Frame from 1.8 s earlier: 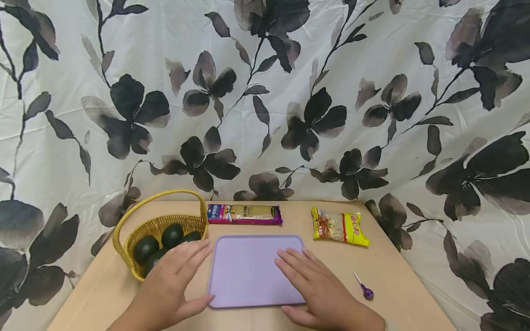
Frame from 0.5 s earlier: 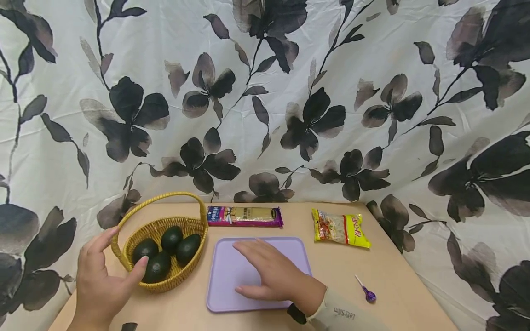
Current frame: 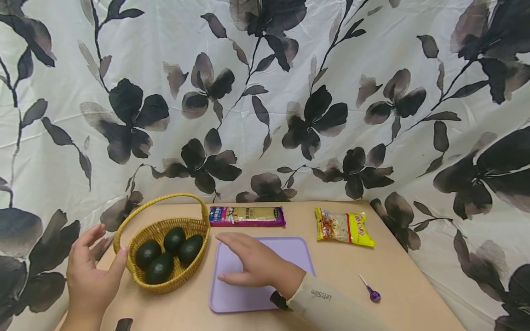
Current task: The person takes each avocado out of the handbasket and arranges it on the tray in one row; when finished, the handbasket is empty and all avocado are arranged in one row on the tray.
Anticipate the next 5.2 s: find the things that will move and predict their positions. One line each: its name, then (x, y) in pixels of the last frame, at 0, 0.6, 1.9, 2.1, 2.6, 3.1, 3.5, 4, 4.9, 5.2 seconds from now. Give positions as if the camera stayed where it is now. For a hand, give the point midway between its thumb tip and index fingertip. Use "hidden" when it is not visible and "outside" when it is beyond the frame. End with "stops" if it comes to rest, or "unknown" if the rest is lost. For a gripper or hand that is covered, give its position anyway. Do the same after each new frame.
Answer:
dark green avocado: (190, 249) (190, 249) (182, 247) (180, 247) (180, 249) (179, 239) (187, 237) (201, 232) (215, 255) (213, 260)
left hand: (108, 239) (110, 242) (117, 252) stops
right hand: (214, 257) (192, 247) (175, 252) (175, 253) (181, 260) (177, 248) (184, 244) (198, 241) (216, 266) (217, 271)

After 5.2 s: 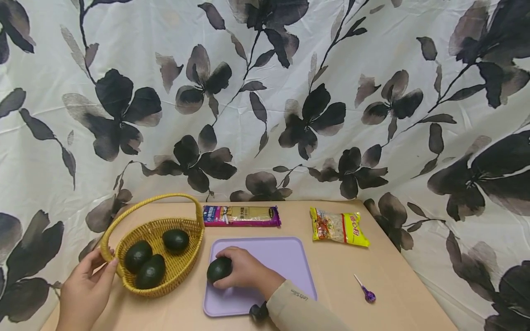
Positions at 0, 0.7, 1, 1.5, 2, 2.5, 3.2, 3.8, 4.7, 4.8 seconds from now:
dark green avocado: (219, 269) (213, 275) (214, 284) stops
dark green avocado: (150, 272) (150, 272) (150, 272) (150, 272) (150, 272) (150, 272) (147, 272) (146, 273) (170, 255) (176, 254)
right hand: (212, 274) (208, 272) (202, 264) (181, 258) (154, 259) (145, 263) (141, 275) (142, 280) (163, 256) (169, 254)

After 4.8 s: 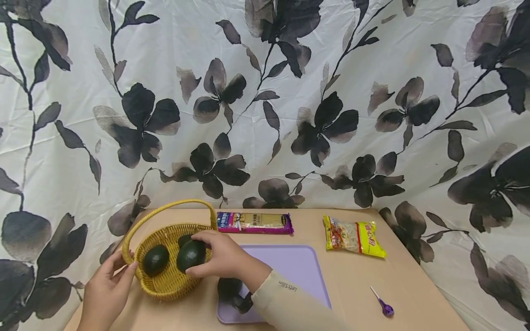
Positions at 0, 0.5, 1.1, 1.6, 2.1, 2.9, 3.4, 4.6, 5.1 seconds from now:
dark green avocado: (191, 257) (224, 252) (248, 261) (257, 274) (257, 282) (252, 283) stops
right hand: (185, 256) (218, 252) (244, 261) (252, 275) (252, 283) (249, 269) (228, 250) (181, 239) (178, 248)

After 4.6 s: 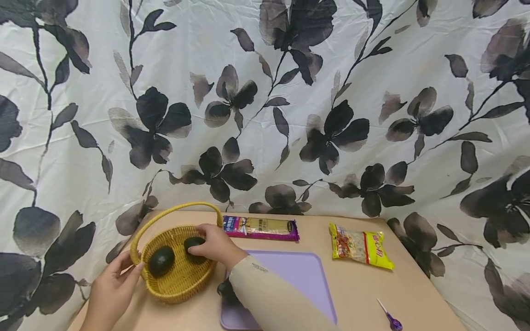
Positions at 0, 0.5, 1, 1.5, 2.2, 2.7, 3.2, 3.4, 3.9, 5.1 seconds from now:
dark green avocado: (195, 248) (189, 247) (186, 252) (189, 248) (218, 234) (251, 242) (275, 259) (280, 268) (280, 283) (277, 276)
right hand: (188, 241) (184, 250) (182, 257) (185, 250) (216, 233) (251, 241) (275, 258) (280, 268) (281, 284) (256, 258)

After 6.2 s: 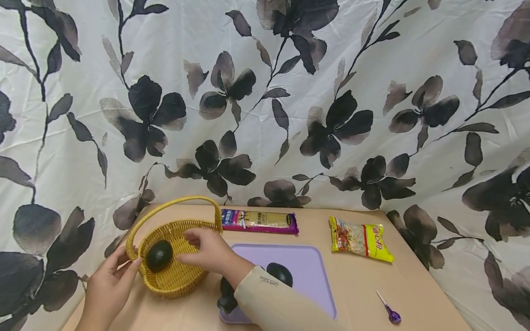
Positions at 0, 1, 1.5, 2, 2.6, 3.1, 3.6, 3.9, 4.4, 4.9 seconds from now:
dark green avocado: (159, 256) (158, 253) (156, 255) (161, 255) (192, 241) (235, 237) (278, 249) (299, 258) (310, 276) (308, 279)
right hand: (176, 248) (152, 254) (149, 261) (154, 260) (184, 243) (232, 239) (276, 249) (299, 259) (309, 277) (305, 279)

